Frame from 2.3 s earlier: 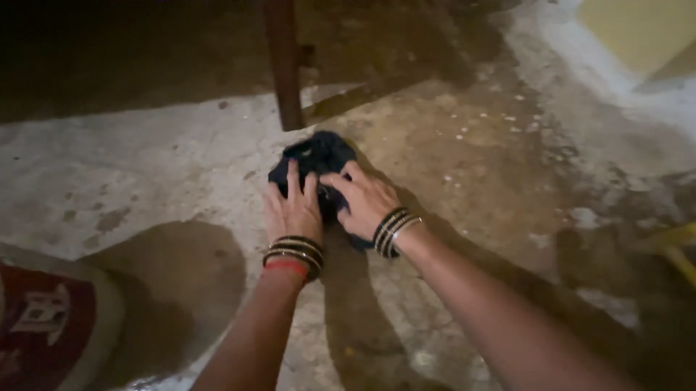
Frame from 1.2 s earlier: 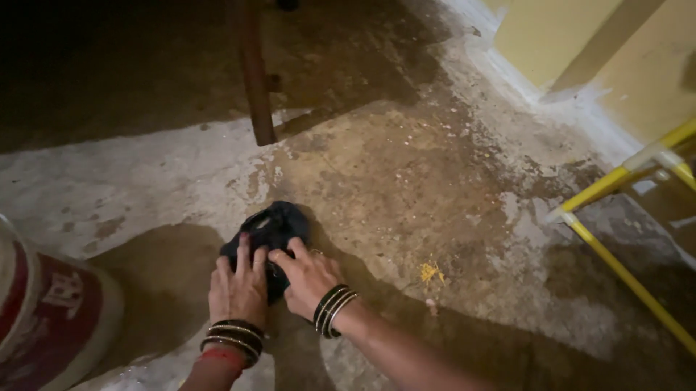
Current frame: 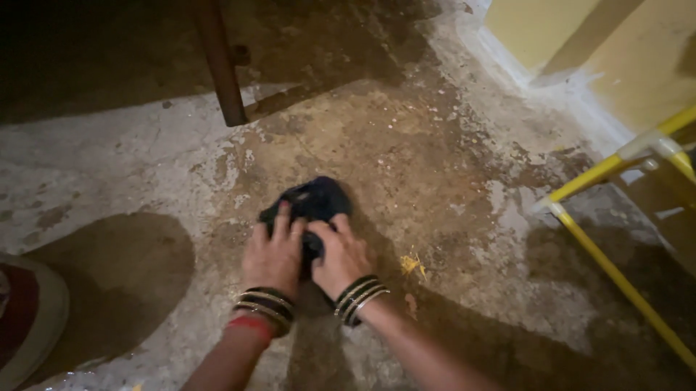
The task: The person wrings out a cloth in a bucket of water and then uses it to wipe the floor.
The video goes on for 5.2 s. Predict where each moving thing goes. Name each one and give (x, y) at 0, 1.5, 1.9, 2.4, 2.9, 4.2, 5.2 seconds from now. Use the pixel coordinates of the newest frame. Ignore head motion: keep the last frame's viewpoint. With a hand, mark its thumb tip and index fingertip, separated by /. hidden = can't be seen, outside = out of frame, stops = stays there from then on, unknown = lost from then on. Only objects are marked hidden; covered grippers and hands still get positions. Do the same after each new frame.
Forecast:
dark cleaning cloth: (308, 223) (339, 227) (274, 241) (392, 219) (377, 238) (451, 210) (261, 222)
left hand: (294, 249)/(300, 217) (329, 247)/(331, 215) (265, 272)/(265, 248) (395, 245)/(387, 209) (367, 270)/(368, 236) (449, 222)/(449, 192) (259, 248)/(254, 225)
right hand: (319, 261)/(310, 228) (338, 260)/(339, 225) (309, 280)/(281, 255) (412, 248)/(402, 216) (384, 288)/(378, 245) (458, 236)/(459, 203) (290, 264)/(265, 234)

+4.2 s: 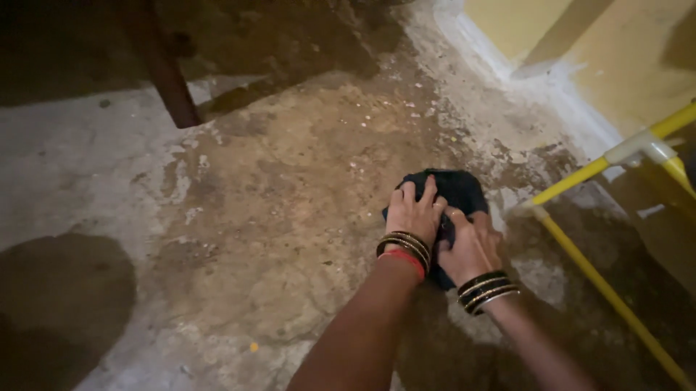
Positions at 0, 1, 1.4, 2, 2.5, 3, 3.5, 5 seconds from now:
dark cleaning cloth: (440, 215) (232, 225) (347, 238) (252, 235) outside outside outside outside
left hand: (437, 227)/(439, 196) (231, 253)/(226, 227) (348, 257)/(343, 217) (238, 248)/(246, 223) outside outside outside outside
right hand: (447, 244)/(450, 209) (263, 273)/(236, 240) (356, 276)/(352, 234) (229, 287)/(242, 241) outside outside outside outside

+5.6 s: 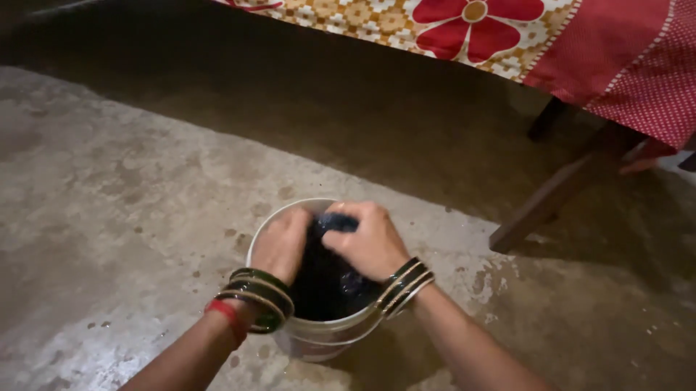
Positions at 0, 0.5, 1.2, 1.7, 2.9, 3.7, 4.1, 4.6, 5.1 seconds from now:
dark cleaning cloth: (329, 266) (309, 234) (326, 227) (326, 230) (355, 240) (374, 213) (484, 285) outside outside
left hand: (309, 210)/(319, 219) (272, 177)/(325, 192) (336, 227)/(269, 156) (328, 198)/(304, 190) (349, 225)/(332, 209) (363, 163)/(359, 163) (502, 280)/(481, 243) outside/(630, 350) outside
right hand: (330, 235)/(326, 224) (345, 190)/(335, 177) (369, 194)/(341, 198) (371, 213)/(337, 213) (383, 213)/(367, 215) (417, 174)/(393, 183) (574, 230)/(548, 244) outside outside

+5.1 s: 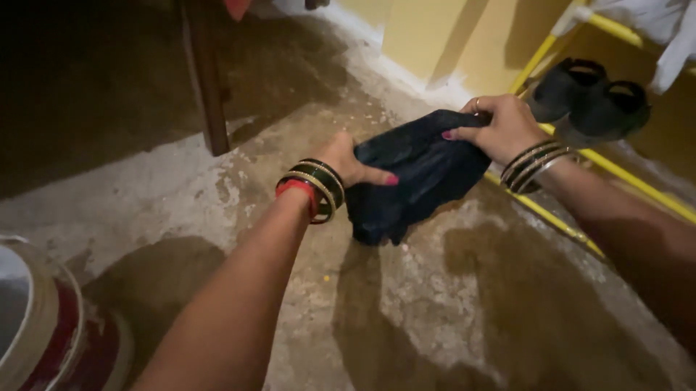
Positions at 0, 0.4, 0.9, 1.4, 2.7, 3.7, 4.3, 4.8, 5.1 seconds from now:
dark cleaning cloth: (413, 176) (434, 207) (483, 255) (462, 238) (549, 252) (576, 311) (422, 235) (497, 243) (526, 277)
left hand: (388, 181)/(354, 157) (385, 171)/(385, 159) (488, 268)/(469, 239) (472, 261)/(447, 203) (546, 269)/(537, 217) (549, 317)/(563, 279) (444, 268)/(401, 208) (510, 280)/(483, 216) (538, 320)/(512, 246)
right hand: (450, 136)/(459, 126) (495, 156)/(495, 146) (526, 278)/(523, 251) (450, 226)/(451, 203) (539, 245)/(548, 217) (554, 298)/(583, 278) (410, 230)/(411, 198) (485, 239)/(493, 209) (514, 272)/(523, 239)

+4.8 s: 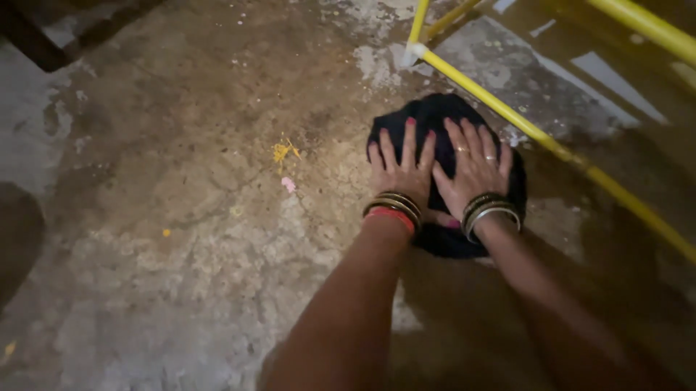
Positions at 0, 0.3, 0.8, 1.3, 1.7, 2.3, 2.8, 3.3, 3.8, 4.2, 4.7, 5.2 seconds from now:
dark cleaning cloth: (446, 174) (476, 224) (426, 247) (346, 256) (306, 219) (233, 265) (359, 271) (297, 284) (242, 311) (369, 292) (329, 274) (289, 266)
left hand: (452, 227)/(431, 132) (475, 283)/(462, 180) (413, 282)/(403, 202) (366, 303)/(313, 213) (308, 262)/(272, 178) (278, 308)/(190, 238) (368, 322)/(330, 226) (299, 337)/(259, 242) (291, 366)/(202, 274) (380, 333)/(341, 244) (323, 328)/(292, 231) (324, 320)/(258, 231)
right hand: (433, 166)/(452, 121) (464, 214)/(485, 168) (408, 227)/(428, 186) (334, 247)/(340, 199) (285, 210)/(296, 162) (225, 273)/(206, 220) (347, 268)/(354, 217) (277, 284)/(281, 226) (240, 326)/(216, 270) (362, 295)/(366, 242) (302, 270)/(314, 213) (287, 273)/(278, 221)

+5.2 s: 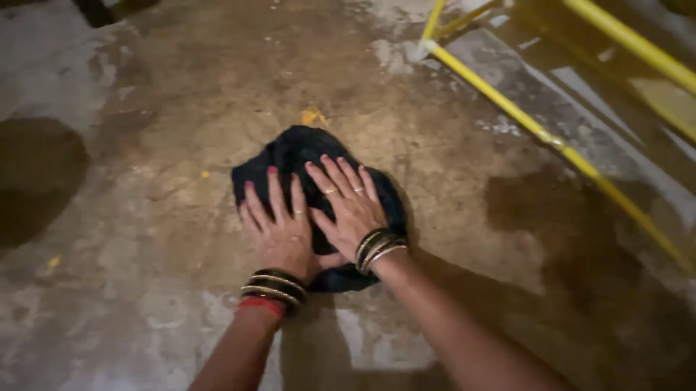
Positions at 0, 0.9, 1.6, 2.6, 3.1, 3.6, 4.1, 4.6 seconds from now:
dark cleaning cloth: (318, 206) (332, 254) (340, 249) (302, 266) (359, 248) (217, 273) (270, 309) (305, 336)
left hand: (344, 258)/(292, 174) (340, 312)/(304, 222) (343, 303)/(307, 214) (326, 312)/(274, 225) (349, 297)/(334, 203) (235, 332)/(178, 238) (294, 355)/(240, 263) (294, 364)/(270, 287)
right hand: (315, 213)/(311, 165) (309, 262)/(318, 203) (323, 257)/(326, 203) (296, 268)/(294, 216) (337, 242)/(356, 192) (194, 292)/(186, 227) (266, 322)/(256, 269) (277, 338)/(290, 285)

